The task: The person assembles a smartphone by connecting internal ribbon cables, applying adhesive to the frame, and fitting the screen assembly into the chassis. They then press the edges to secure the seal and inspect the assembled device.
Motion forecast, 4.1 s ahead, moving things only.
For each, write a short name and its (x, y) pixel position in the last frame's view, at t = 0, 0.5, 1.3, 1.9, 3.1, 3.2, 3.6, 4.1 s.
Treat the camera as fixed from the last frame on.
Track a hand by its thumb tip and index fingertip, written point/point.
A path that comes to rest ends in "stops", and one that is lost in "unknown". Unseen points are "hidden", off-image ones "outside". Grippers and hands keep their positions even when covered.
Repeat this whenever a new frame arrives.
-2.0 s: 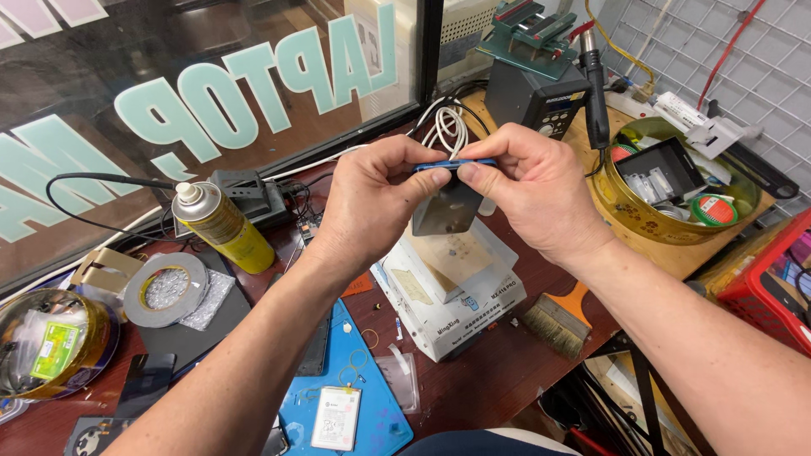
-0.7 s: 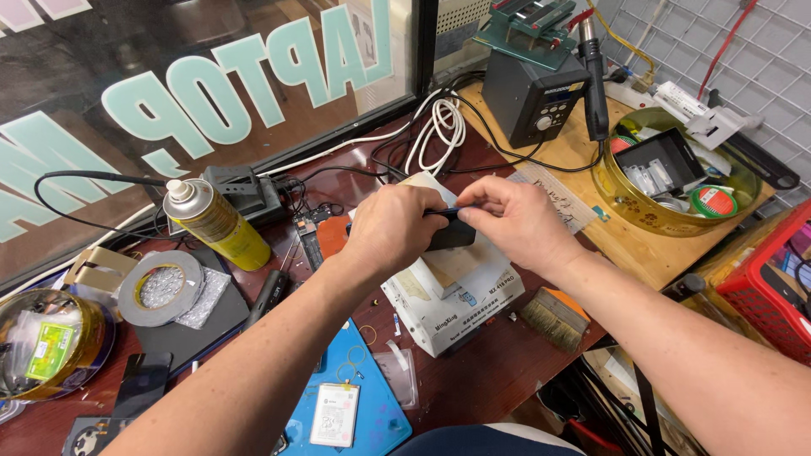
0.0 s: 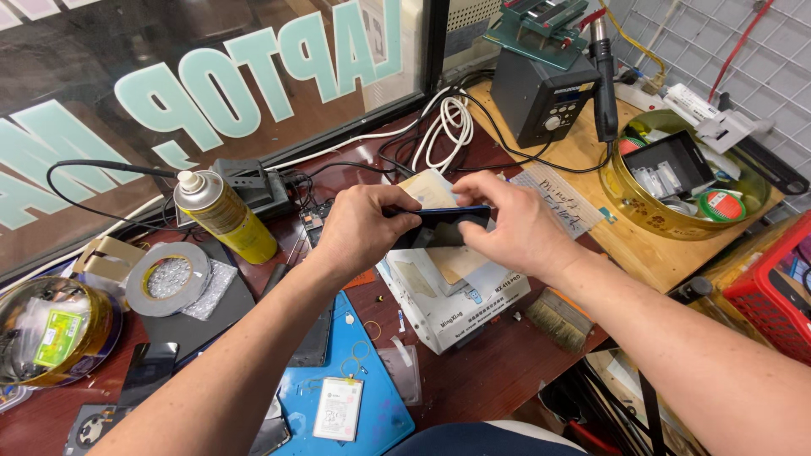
blue smartphone: (441, 228) (428, 228) (416, 218) (414, 225) (411, 228) (412, 229) (407, 235) (404, 194)
left hand: (416, 222)/(416, 206) (418, 219)/(417, 208) (390, 199)/(381, 184) (377, 180)/(376, 181) (379, 182)/(380, 182) (381, 186)/(382, 185) (377, 190)/(376, 188) (376, 165)/(389, 150)
right hand: (463, 222)/(462, 194) (439, 217)/(439, 209) (425, 208)/(425, 192) (430, 214)/(427, 190) (432, 221)/(412, 174) (432, 226)/(408, 175) (425, 229)/(399, 179) (426, 195)/(412, 177)

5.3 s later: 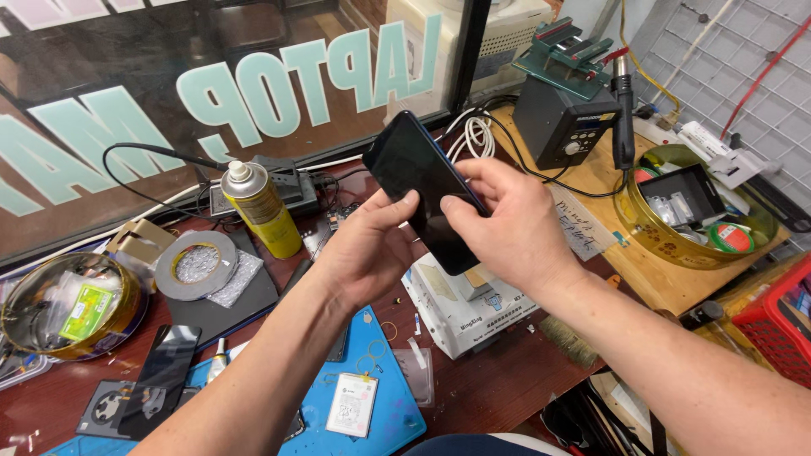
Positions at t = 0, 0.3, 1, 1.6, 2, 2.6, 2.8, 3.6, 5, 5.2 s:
blue smartphone: (426, 190) (430, 198) (433, 205) (430, 201) (429, 202) (426, 204) (425, 206) (437, 162) (461, 223) (451, 230)
left hand: (411, 192)/(427, 181) (408, 171)/(433, 173) (423, 173)/(441, 181) (421, 168)/(436, 175) (419, 170)/(435, 176) (416, 171)/(431, 178) (416, 174)/(430, 179) (421, 134)/(436, 142) (462, 259)/(433, 232) (453, 264)/(424, 230)
right hand: (447, 199)/(448, 172) (449, 209)/(452, 169) (463, 205)/(456, 179) (461, 201)/(451, 172) (460, 204)/(451, 175) (456, 205)/(446, 176) (456, 207)/(447, 178) (466, 170)/(463, 142) (526, 211)/(523, 216) (498, 208)/(490, 218)

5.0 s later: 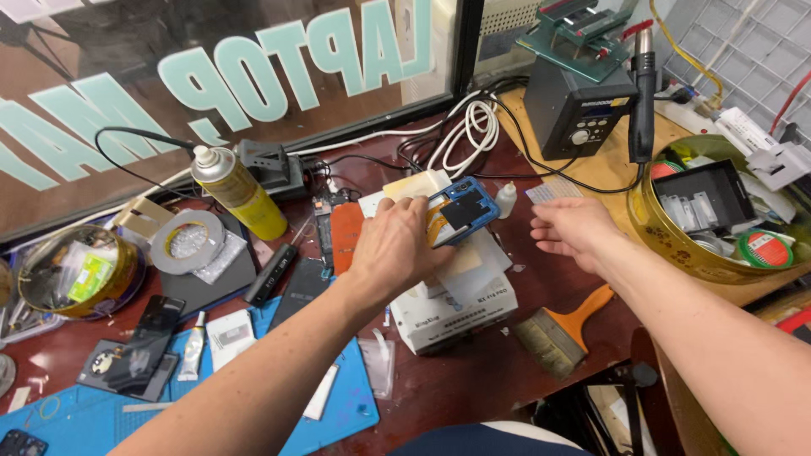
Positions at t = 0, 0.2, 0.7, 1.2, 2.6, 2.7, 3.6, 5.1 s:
blue smartphone: (450, 215) (438, 223) (445, 176) (428, 189) (448, 231) stops
gold precision screwdriver: hidden hidden (479, 228) (479, 228) (497, 194) (517, 182) (502, 136) (451, 123)
left hand: (446, 253)/(420, 223) (437, 258)/(411, 221) (444, 208)/(422, 169) (421, 214)/(417, 184) (351, 230)/(351, 228) (364, 219)/(365, 213) (376, 195)/(367, 190) (421, 173)/(424, 169)
right hand: (535, 205)/(533, 210) (503, 201)/(495, 210) (473, 117)/(464, 150) (466, 146)/(454, 166) (495, 214)/(492, 209) (516, 197)/(515, 194) (502, 134)/(517, 112) (452, 123)/(471, 63)

